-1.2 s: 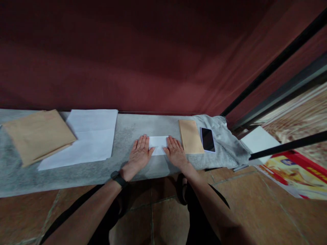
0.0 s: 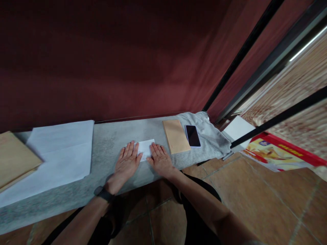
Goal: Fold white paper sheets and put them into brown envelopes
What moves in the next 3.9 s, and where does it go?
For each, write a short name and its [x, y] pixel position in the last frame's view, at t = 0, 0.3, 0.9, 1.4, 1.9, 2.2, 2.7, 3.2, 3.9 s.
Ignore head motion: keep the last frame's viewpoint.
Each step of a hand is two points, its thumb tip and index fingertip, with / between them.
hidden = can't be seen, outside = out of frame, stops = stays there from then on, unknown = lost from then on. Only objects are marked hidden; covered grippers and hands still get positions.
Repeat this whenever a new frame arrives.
left hand: [140, 155]/[137, 145] [142, 156]/[137, 145] [143, 157]/[136, 145] [143, 156]/[142, 145] [151, 155]/[155, 148] [151, 153]/[155, 145] [147, 151]/[147, 141] [142, 151]/[138, 141] [151, 162]/[149, 150]
right hand: [147, 159]/[151, 146] [149, 159]/[153, 146] [147, 163]/[151, 149] [143, 172]/[146, 157] [140, 179]/[141, 165] [141, 179]/[140, 165] [143, 177]/[142, 162] [148, 168]/[151, 154] [155, 152]/[153, 145]

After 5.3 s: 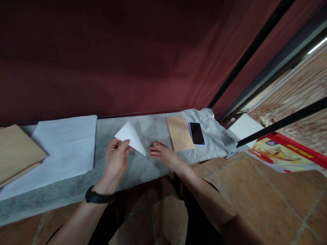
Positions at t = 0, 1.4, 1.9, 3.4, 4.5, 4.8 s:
folded white paper sheet: [131, 138] [144, 151] stops
left hand: [131, 141]/[125, 143] [148, 158]/[148, 147] [145, 157]/[145, 145] [151, 173]/[153, 157] [153, 174]/[157, 163] [146, 167]/[145, 153]
right hand: [154, 144]/[152, 145] [151, 149]/[150, 142] [148, 156]/[151, 144] [156, 151]/[156, 141] [139, 152]/[138, 145] [145, 154]/[145, 144]

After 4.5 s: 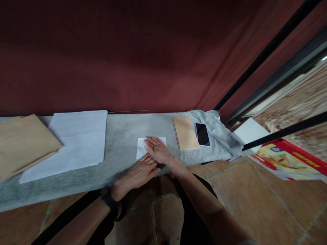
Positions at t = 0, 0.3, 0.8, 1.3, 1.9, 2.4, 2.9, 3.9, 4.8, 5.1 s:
left hand: [159, 170]/[163, 160] [152, 163]/[151, 150] [148, 154]/[141, 142] [150, 152]/[148, 141] [161, 151]/[166, 144] [160, 152]/[161, 142] [156, 167]/[157, 155] [156, 169]/[156, 156] [160, 168]/[158, 156] [161, 170]/[158, 157]
right hand: [146, 148]/[145, 142] [151, 151]/[152, 141] [158, 154]/[160, 141] [154, 170]/[155, 154] [151, 175]/[153, 160] [153, 174]/[154, 158] [157, 169]/[159, 157] [159, 170]/[160, 158] [159, 159]/[158, 151] [160, 150]/[160, 141]

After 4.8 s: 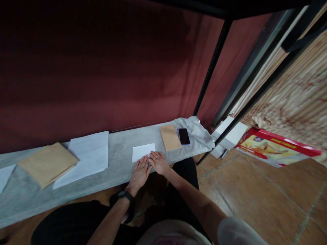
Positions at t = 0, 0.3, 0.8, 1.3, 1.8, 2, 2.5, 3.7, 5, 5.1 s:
left hand: [151, 168]/[149, 159] [151, 169]/[149, 160] [141, 163]/[147, 157] [146, 157]/[150, 155] [143, 150]/[143, 154] [141, 155]/[139, 159] [141, 159]/[138, 157] [145, 159]/[144, 151] stops
right hand: [150, 161]/[149, 155] [150, 154]/[151, 148] [153, 153]/[153, 147] [157, 151]/[154, 147] [153, 150]/[151, 150] [153, 152]/[153, 154] [154, 155]/[154, 148] [146, 157]/[147, 150] [152, 156]/[155, 147] [152, 156]/[155, 147]

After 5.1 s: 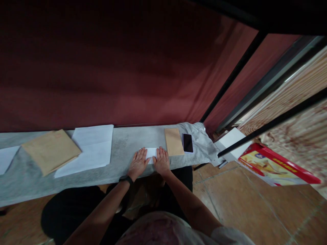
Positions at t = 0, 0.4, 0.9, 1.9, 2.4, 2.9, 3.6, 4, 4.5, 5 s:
left hand: [149, 160]/[147, 151] [148, 160]/[145, 151] [147, 160]/[144, 151] [146, 163]/[145, 154] [150, 171]/[152, 160] [150, 172]/[152, 161] [148, 174]/[150, 167] [148, 175]/[151, 166] [148, 174]/[152, 165] [151, 164]/[150, 155]
right hand: [154, 158]/[158, 149] [154, 157]/[158, 149] [150, 160]/[153, 151] [153, 159]/[157, 150] [153, 159]/[157, 150] [154, 159]/[157, 150] [145, 163]/[142, 159] [145, 159]/[142, 153] [151, 161]/[150, 154] [152, 166]/[153, 157]

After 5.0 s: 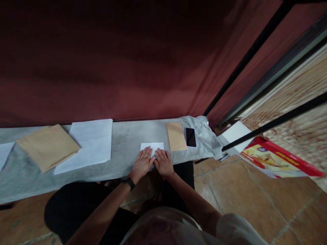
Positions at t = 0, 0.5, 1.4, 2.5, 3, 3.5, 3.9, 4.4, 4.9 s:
brown envelope: [49, 146] [49, 146] [49, 146] [45, 146] [45, 146] [41, 146] [69, 148] [107, 153] [121, 153]
left hand: [153, 159]/[152, 149] [149, 153]/[145, 143] [143, 153]/[140, 145] [55, 159]/[45, 160] [66, 156]/[46, 163] [47, 158]/[47, 161] [92, 158]/[86, 161] [126, 159]/[124, 161] [137, 162]/[135, 163]
right hand: [154, 161]/[155, 152] [155, 157]/[157, 149] [154, 153]/[158, 145] unknown

